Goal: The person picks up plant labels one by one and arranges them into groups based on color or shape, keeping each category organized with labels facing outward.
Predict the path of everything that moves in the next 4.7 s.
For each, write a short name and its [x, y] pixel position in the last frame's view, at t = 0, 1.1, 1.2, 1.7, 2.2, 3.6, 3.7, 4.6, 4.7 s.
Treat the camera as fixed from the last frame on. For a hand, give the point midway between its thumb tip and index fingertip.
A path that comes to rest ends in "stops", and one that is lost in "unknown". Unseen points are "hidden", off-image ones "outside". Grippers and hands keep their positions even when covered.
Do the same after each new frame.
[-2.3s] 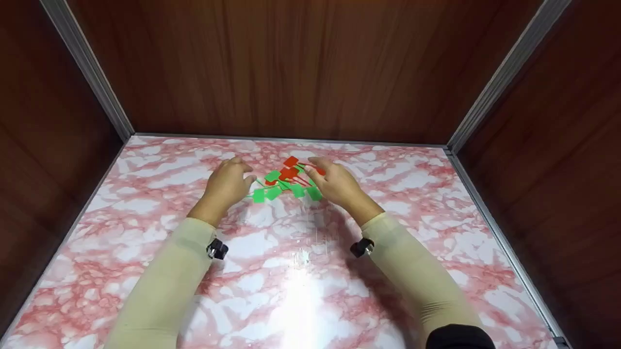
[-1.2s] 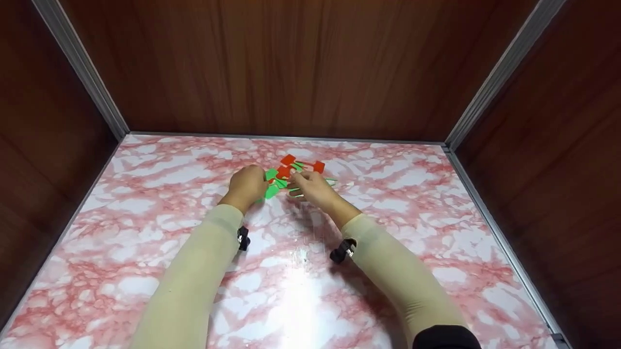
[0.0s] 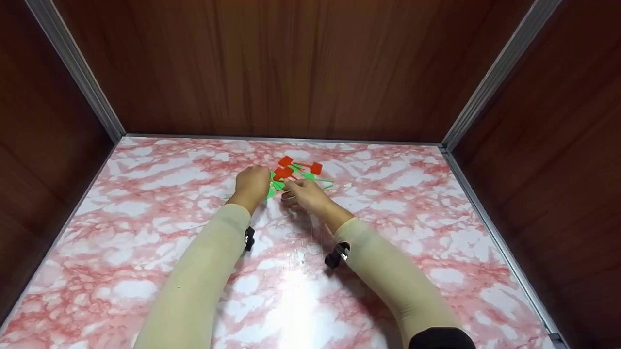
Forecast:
green plastic plant label: [273, 190] [276, 182] [275, 180] [270, 180] [271, 175] [226, 208] [224, 210] [217, 224] [216, 224]
left hand: [270, 179] [267, 185] [267, 185] [267, 183] [265, 183] [234, 214] [233, 216] [223, 233] [222, 235]
right hand: [288, 183] [288, 182] [287, 182] [285, 183] [285, 183] [266, 200] [264, 202] [248, 222] [248, 223]

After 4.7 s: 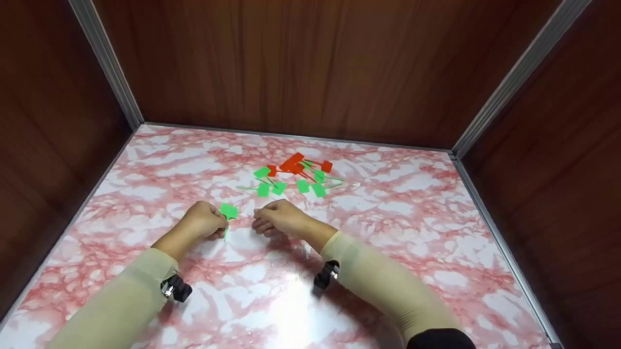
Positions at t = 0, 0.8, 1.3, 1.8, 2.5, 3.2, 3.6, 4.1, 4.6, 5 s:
right hand: [258, 214] [252, 221] [250, 226] [250, 225] [252, 225] [298, 191] [324, 183] [336, 186] [335, 190] [335, 191]

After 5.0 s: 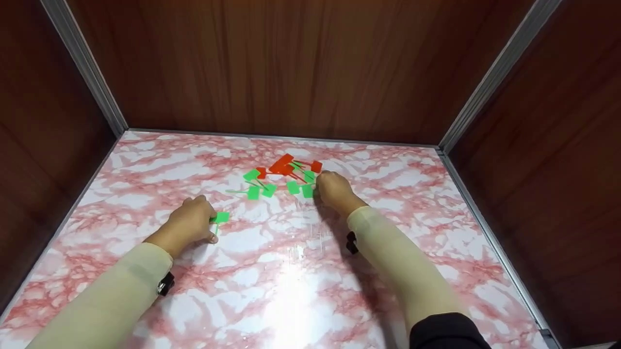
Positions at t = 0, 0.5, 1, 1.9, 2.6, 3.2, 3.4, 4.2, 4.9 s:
green plastic plant label: [309, 191] [311, 190] [316, 193] [325, 189] [315, 180] [299, 183] [293, 186] [272, 204] [255, 212]
right hand: [326, 191] [328, 193] [334, 197] [342, 194] [324, 188] [304, 190] [298, 193] [278, 210] [260, 219]

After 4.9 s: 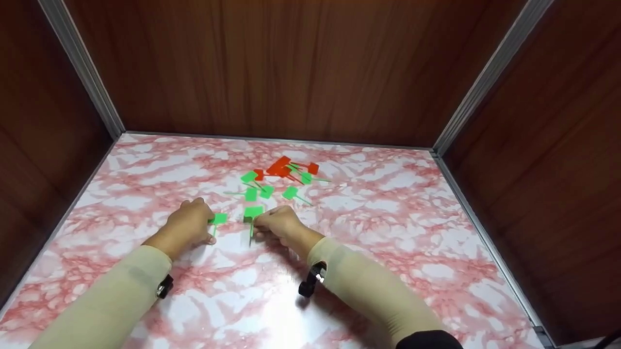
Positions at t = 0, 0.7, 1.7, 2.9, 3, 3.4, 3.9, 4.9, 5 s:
green plastic plant label: [253, 213] [241, 217] [235, 220] stops
right hand: [258, 220] [245, 225] [239, 226] [256, 215] [262, 210] [292, 194] [311, 196] stops

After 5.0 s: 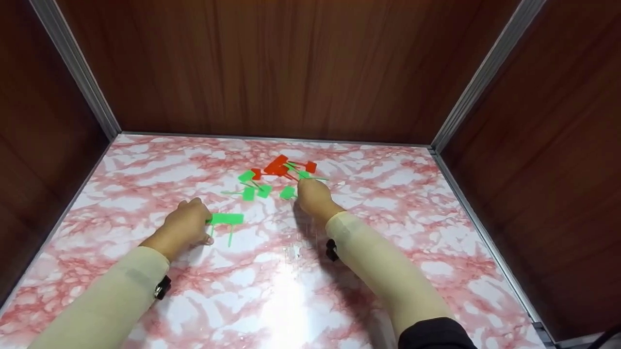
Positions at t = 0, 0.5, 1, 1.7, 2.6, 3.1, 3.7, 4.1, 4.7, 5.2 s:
green plastic plant label: [287, 193] [288, 193] [288, 194] [285, 195] [285, 194] [287, 194] [281, 193] [275, 199] [263, 211] [256, 220]
right hand: [308, 193] [307, 196] [311, 196] [311, 197] [294, 195] [299, 190] [293, 191] [288, 196] [275, 208] [267, 215]

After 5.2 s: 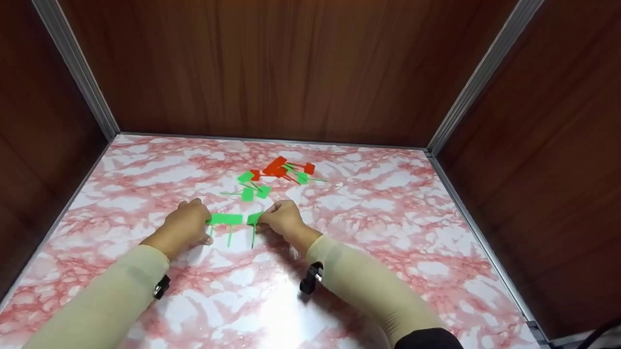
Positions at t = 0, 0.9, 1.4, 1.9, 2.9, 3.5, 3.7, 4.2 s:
right hand: [266, 215] [263, 222] [263, 222] [263, 222] [303, 187] [320, 175] stops

